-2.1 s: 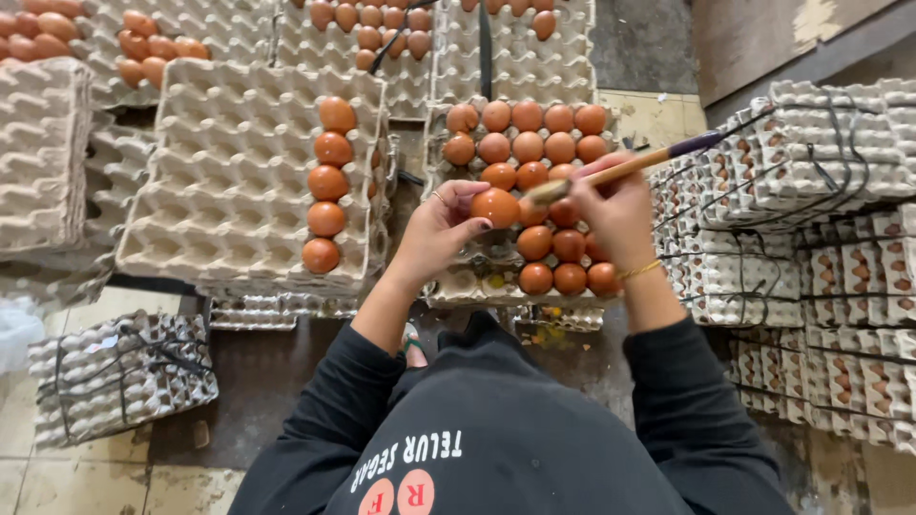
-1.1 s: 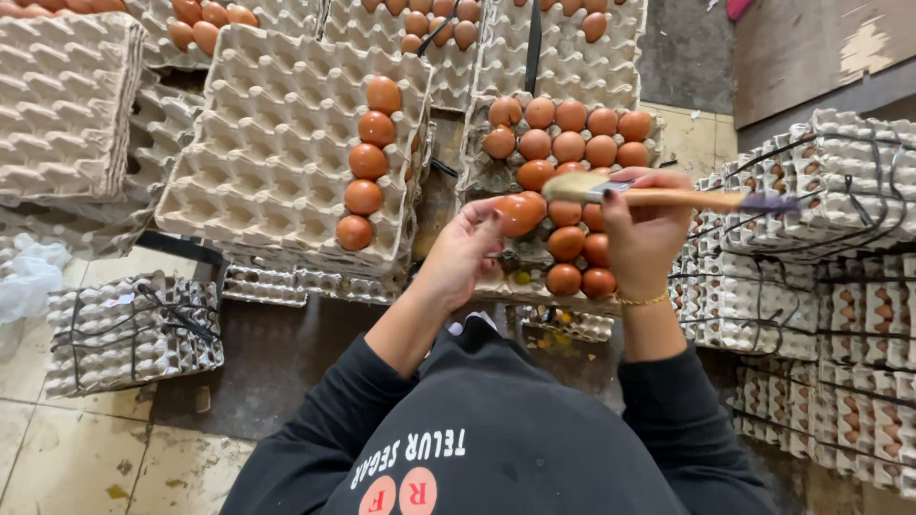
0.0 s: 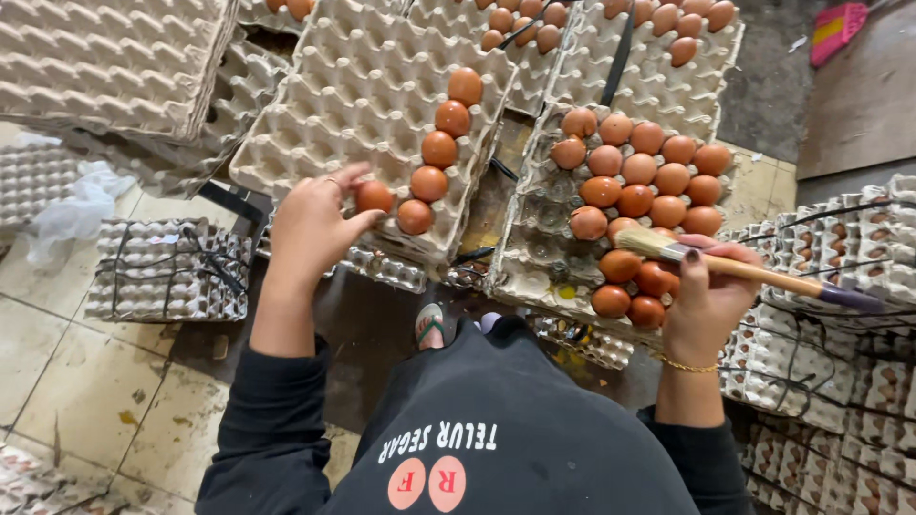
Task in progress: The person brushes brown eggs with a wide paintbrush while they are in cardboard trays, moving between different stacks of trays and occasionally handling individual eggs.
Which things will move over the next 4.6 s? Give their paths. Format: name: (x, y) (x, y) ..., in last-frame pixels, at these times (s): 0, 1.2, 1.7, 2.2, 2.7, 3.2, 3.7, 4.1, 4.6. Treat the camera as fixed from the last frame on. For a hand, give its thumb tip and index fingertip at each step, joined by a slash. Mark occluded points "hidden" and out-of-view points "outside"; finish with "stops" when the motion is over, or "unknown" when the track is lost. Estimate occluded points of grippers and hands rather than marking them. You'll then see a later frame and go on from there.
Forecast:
wide wooden paintbrush with purple tip: (744, 270) (842, 343) (815, 271) (673, 284) (775, 194) (734, 232) (799, 287) (832, 308) (829, 310)
brown egg: (601, 190) hidden (634, 186) (603, 208) (593, 239) (543, 189) (396, 168) stops
left hand: (377, 224)/(370, 174) (601, 205)/(610, 173) (618, 177)/(618, 185) (594, 214)/(590, 229) (586, 249)/(589, 228) (534, 203)/(533, 182) (400, 160)/(399, 156) (618, 161)/(628, 150) (605, 177)/(610, 159)
right hand: (694, 257)/(716, 262) (789, 313)/(808, 326) (761, 250)/(780, 265) (613, 285)/(632, 296) (702, 197)/(730, 201) (690, 239)/(676, 233) (761, 279)/(776, 284) (766, 293)/(786, 296) (770, 292)/(785, 299)

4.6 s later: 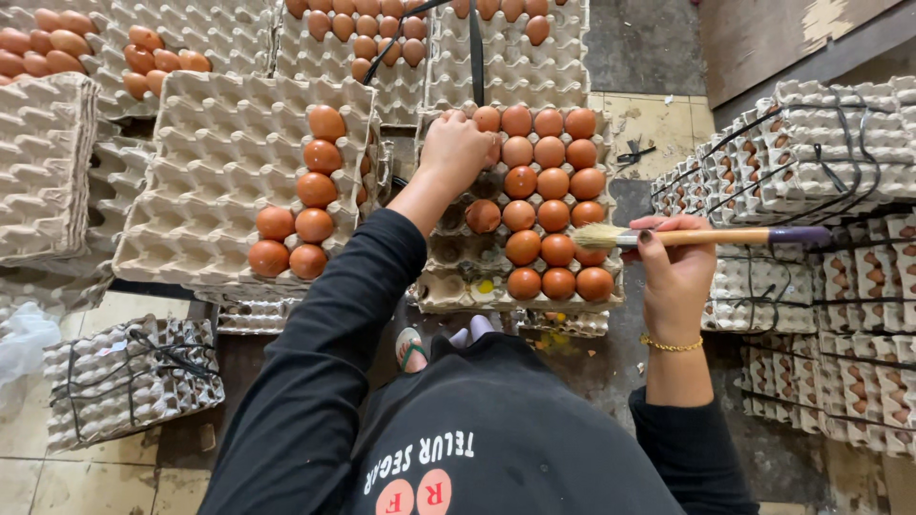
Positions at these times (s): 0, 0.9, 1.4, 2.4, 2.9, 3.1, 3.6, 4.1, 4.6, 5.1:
wide wooden paintbrush with purple tip: (701, 237) (585, 210) (568, 194) (660, 210) (708, 242) (713, 249) (719, 193) (549, 236) (652, 164) (702, 215)
brown egg: (488, 152) (474, 212) (462, 222) (273, 189) (278, 185) stops
brown egg: (520, 182) (520, 182) (520, 182) (520, 182) (520, 182) (521, 183) (517, 168) (481, 188) (407, 173) (347, 162)
left hand: (495, 169)/(493, 151) (458, 217)/(463, 223) (444, 229)/(449, 234) (289, 198)/(271, 186) (519, 181)/(519, 170) (528, 206)/(529, 177) (500, 172)/(503, 159) (469, 206)/(477, 193) (398, 186)/(401, 155) (322, 109)/(303, 111)
right hand: (648, 236)/(665, 238) (541, 221)/(549, 197) (517, 205)/(542, 186) (619, 214)/(636, 217) (655, 243)/(670, 244) (659, 244)/(675, 252) (656, 174)/(686, 179) (537, 201)/(563, 191) (602, 170)/(624, 168) (645, 212)/(667, 214)

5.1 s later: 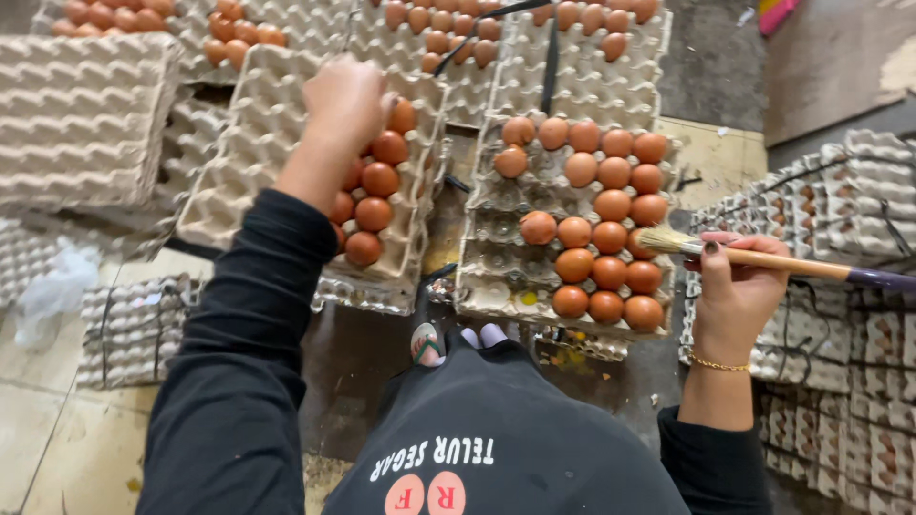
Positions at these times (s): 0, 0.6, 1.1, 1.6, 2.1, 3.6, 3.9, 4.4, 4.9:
wide wooden paintbrush with purple tip: (779, 263) (781, 305) (844, 213) (668, 212) (699, 221) (650, 201) (726, 258) (773, 289) (777, 271)
brown egg: (417, 158) (356, 138) stops
brown egg: (584, 136) (588, 137) (619, 168) (526, 204) (523, 220) (490, 225) (369, 95) (364, 108) (364, 108)
left hand: (397, 102)/(377, 102) (579, 152)/(592, 131) (598, 196)/(617, 132) (535, 234)/(535, 183) (513, 232)/(519, 214) (503, 219)/(479, 199) (407, 120)/(357, 70) (512, 90)/(488, 75) (555, 149)/(568, 134)
right hand: (716, 251)/(740, 256) (717, 287)/(741, 293) (776, 188)/(789, 202) (598, 222)/(636, 209) (628, 215)/(663, 214) (604, 210)/(612, 207) (662, 256)/(687, 257) (705, 279)/(732, 283) (713, 260)/(738, 266)

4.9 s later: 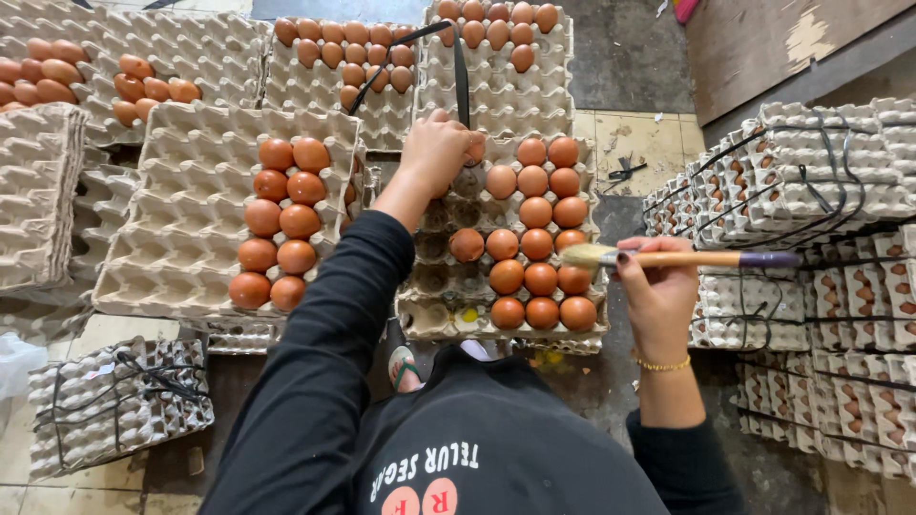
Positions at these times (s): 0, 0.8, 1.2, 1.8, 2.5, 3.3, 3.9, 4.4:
wide wooden paintbrush with purple tip: (678, 259) (659, 241) (596, 197) (564, 247) (539, 193) (656, 258) (679, 254) (628, 196)
brown egg: (471, 146) (499, 172) (481, 221) (464, 236) (433, 261) (356, 176) (310, 126) (310, 126)
brown egg: (501, 180) (501, 180) (501, 180) (501, 180) (501, 180) (501, 180) (503, 175) (486, 219)
left hand: (475, 166)/(483, 150) (485, 174)/(490, 172) (465, 227)/(470, 231) (449, 244)/(456, 246) (448, 291)/(403, 210) (334, 117)/(310, 109) (500, 199)/(501, 175) (476, 244)/(485, 197)
right hand: (621, 257)/(646, 259) (607, 245)/(626, 246) (550, 212)/(572, 199) (523, 252)/(538, 249) (494, 223)/(510, 217) (607, 256)/(625, 255) (630, 249)/(650, 254) (571, 199)/(597, 196)

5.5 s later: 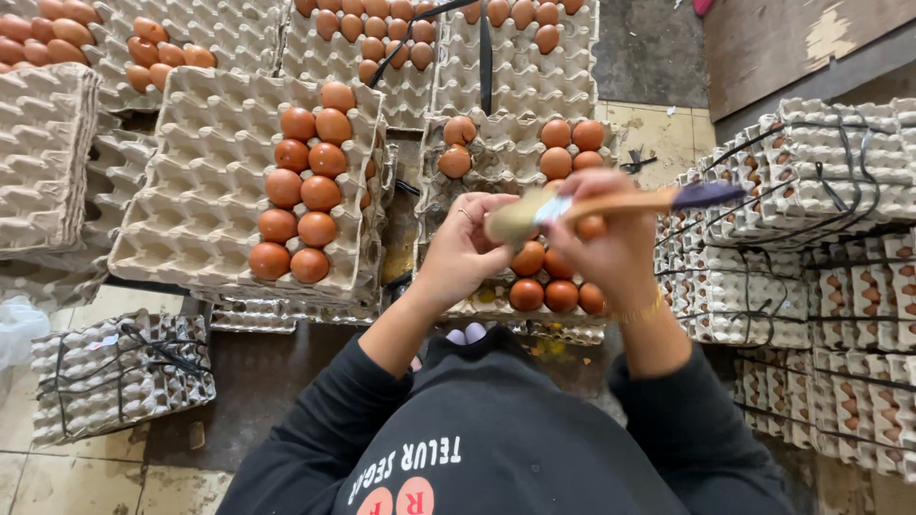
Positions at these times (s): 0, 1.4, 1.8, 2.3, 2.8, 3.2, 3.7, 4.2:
wide wooden paintbrush with purple tip: (615, 205) (787, 224) (671, 187) (593, 233) (568, 199) (655, 244) (667, 265) (707, 268)
brown egg: (499, 225) hidden hidden (458, 262) (416, 253) (335, 162) (257, 75) (262, 92)
brown egg: hidden (565, 190) (516, 217) (481, 214) (455, 208) (297, 81) (298, 94) (298, 94)
left hand: (516, 257)/(515, 206) (566, 209)/(567, 182) (510, 231)/(514, 200) (460, 221)/(474, 234) (440, 213)/(452, 203) (294, 82)/(284, 73) (272, 84)/(271, 69) (404, 124)/(414, 103)
right hand: (549, 225)/(579, 211) (738, 197)/(750, 212) (619, 189)/(638, 187) (536, 237)/(567, 229) (518, 211)/(537, 204) (608, 237)/(624, 239) (631, 256)/(648, 256) (659, 256)/(679, 257)

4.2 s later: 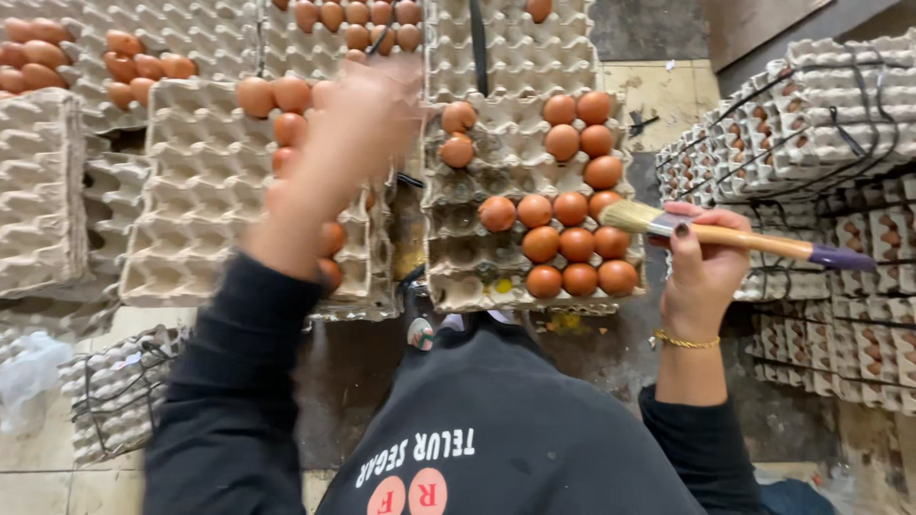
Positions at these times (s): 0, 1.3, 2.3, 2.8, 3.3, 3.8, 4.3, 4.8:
wide wooden paintbrush with purple tip: (736, 239) (757, 235) (718, 198) (562, 184) (543, 229) (551, 254) (593, 239) (795, 284)
brown egg: (534, 210) (534, 202) (439, 217) (81, 149) (100, 24) (142, 37) hidden hidden
left hand: (403, 117)/(410, 94) (526, 223)/(539, 201) (437, 232)/(441, 194) (85, 147)/(86, 129) (110, 30)/(105, 11) (124, 41)/(134, 11) (138, 64)/(143, 27) (517, 254)/(522, 223)
right hand: (683, 231)/(704, 229) (709, 229)/(726, 228) (672, 205)/(686, 198) (554, 184)/(573, 180) (565, 118)/(551, 123) (578, 131)/(585, 156) (575, 239)/(597, 234) (738, 268)/(761, 269)

